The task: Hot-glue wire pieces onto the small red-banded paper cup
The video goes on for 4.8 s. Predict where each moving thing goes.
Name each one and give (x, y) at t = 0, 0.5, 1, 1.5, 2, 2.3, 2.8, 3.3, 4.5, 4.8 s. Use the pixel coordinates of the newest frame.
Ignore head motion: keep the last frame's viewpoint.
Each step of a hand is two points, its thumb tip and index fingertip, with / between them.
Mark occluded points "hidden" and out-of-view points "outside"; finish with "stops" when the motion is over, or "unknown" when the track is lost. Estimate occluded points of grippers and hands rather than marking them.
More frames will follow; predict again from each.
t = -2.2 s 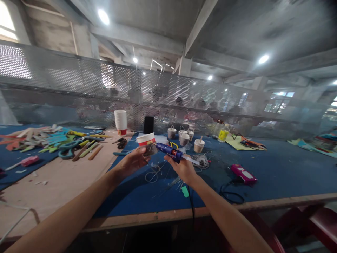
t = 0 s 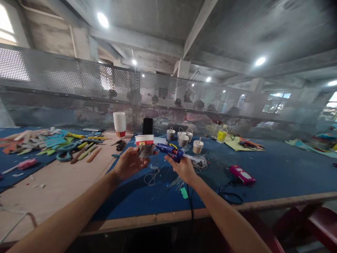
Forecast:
small red-banded paper cup: (145, 146) (144, 146) (146, 146) (144, 146) (143, 143) (145, 145) (146, 146) (145, 146) (152, 150) (152, 151)
blue hot glue gun: (171, 151) (170, 151) (170, 152) (171, 151) (175, 150) (168, 155) (168, 160) stops
left hand: (139, 149)/(151, 147) (137, 148)/(151, 147) (138, 148)/(151, 148) (137, 148)/(151, 148) (140, 147)/(149, 144) (144, 150)/(151, 145) (147, 151)/(153, 146) (148, 151)/(152, 145) (151, 154)/(158, 149) (151, 155)/(158, 149)
right hand: (165, 157)/(166, 161) (165, 157)/(166, 161) (164, 159)/(164, 155) (165, 158)/(165, 160) (172, 152)/(173, 156) (167, 159)/(172, 165) (170, 159)/(177, 160) (152, 153)/(154, 157) (164, 147)/(163, 149) (164, 147)/(164, 150)

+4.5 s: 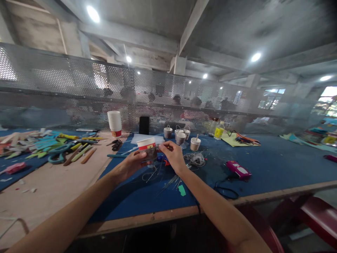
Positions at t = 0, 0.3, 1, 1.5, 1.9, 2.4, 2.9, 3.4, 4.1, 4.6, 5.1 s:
left hand: (147, 153)/(154, 148) (147, 154)/(154, 148) (148, 156)/(155, 149) (148, 156)/(155, 149) (148, 156)/(154, 150) (150, 156)/(154, 148) (149, 152)/(151, 150) (153, 157)/(153, 150) (152, 156)/(154, 150) stops

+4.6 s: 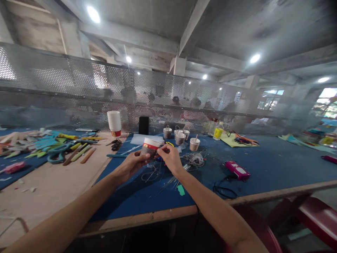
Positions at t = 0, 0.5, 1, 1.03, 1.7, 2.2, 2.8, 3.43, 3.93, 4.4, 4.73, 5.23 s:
small red-banded paper cup: (150, 148) (150, 149) (150, 149) (150, 149) (147, 147) (142, 148) stops
blue hot glue gun: (160, 160) (160, 160) (160, 160) (160, 160) (160, 160) (160, 160) (165, 161) (173, 138) (170, 142) (165, 148) (161, 153) (161, 154)
left hand: (150, 155)/(154, 151) (150, 154)/(155, 151) (150, 154)/(155, 151) (151, 154)/(155, 151) (147, 151)/(152, 150) (148, 153)/(149, 151) (146, 152)/(149, 148) (147, 153)/(147, 149) (147, 152)/(148, 149) (146, 152)/(147, 148) (145, 152)/(145, 150) (144, 152)/(144, 151)
right hand: (158, 149)/(160, 152) (158, 149)/(159, 153) (158, 149)/(159, 153) (158, 149)/(159, 153) (153, 155)/(152, 155) (148, 162)/(147, 160) (168, 165)/(175, 165) (175, 143)/(177, 145) (167, 148)/(167, 150) unknown

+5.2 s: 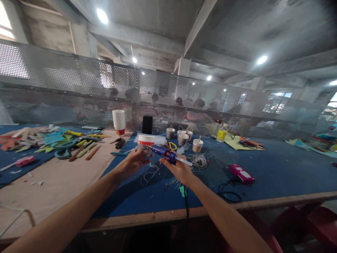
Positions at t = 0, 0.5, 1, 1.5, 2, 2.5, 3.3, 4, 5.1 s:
blue hot glue gun: (165, 153) (164, 154) (165, 154) (166, 153) (166, 152) (167, 152) (167, 152) (165, 153) (167, 161)
right hand: (162, 160)/(164, 160) (162, 161)/(164, 161) (162, 161)/(165, 162) (162, 160)/(166, 161) (162, 160)/(167, 161) (163, 158)/(166, 158) (163, 158)/(166, 157) (162, 160)/(165, 161) (167, 162)/(177, 166)

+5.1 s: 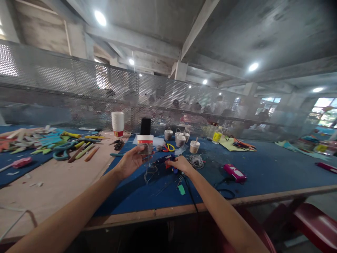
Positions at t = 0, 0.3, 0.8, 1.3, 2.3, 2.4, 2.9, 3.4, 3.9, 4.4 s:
small red-banded paper cup: (145, 145) (146, 146) (148, 146) (149, 148) (152, 151) (152, 151) (153, 152) (153, 152) (154, 153) (156, 151)
thin gray wire strand: (150, 173) (150, 173) (150, 173) (156, 169) (157, 171) stops
left hand: (144, 149)/(149, 146) (145, 149)/(150, 146) (149, 151)/(152, 145) (151, 152)/(154, 147) (153, 156)/(159, 149) (153, 157)/(159, 149) (153, 158)/(158, 150) (153, 158)/(158, 151) (153, 159)/(159, 152) (155, 156)/(155, 151)
right hand: (166, 162)/(176, 167) (165, 163)/(179, 167) (165, 154)/(169, 157) (163, 148)/(162, 151) (165, 148)/(165, 151) stops

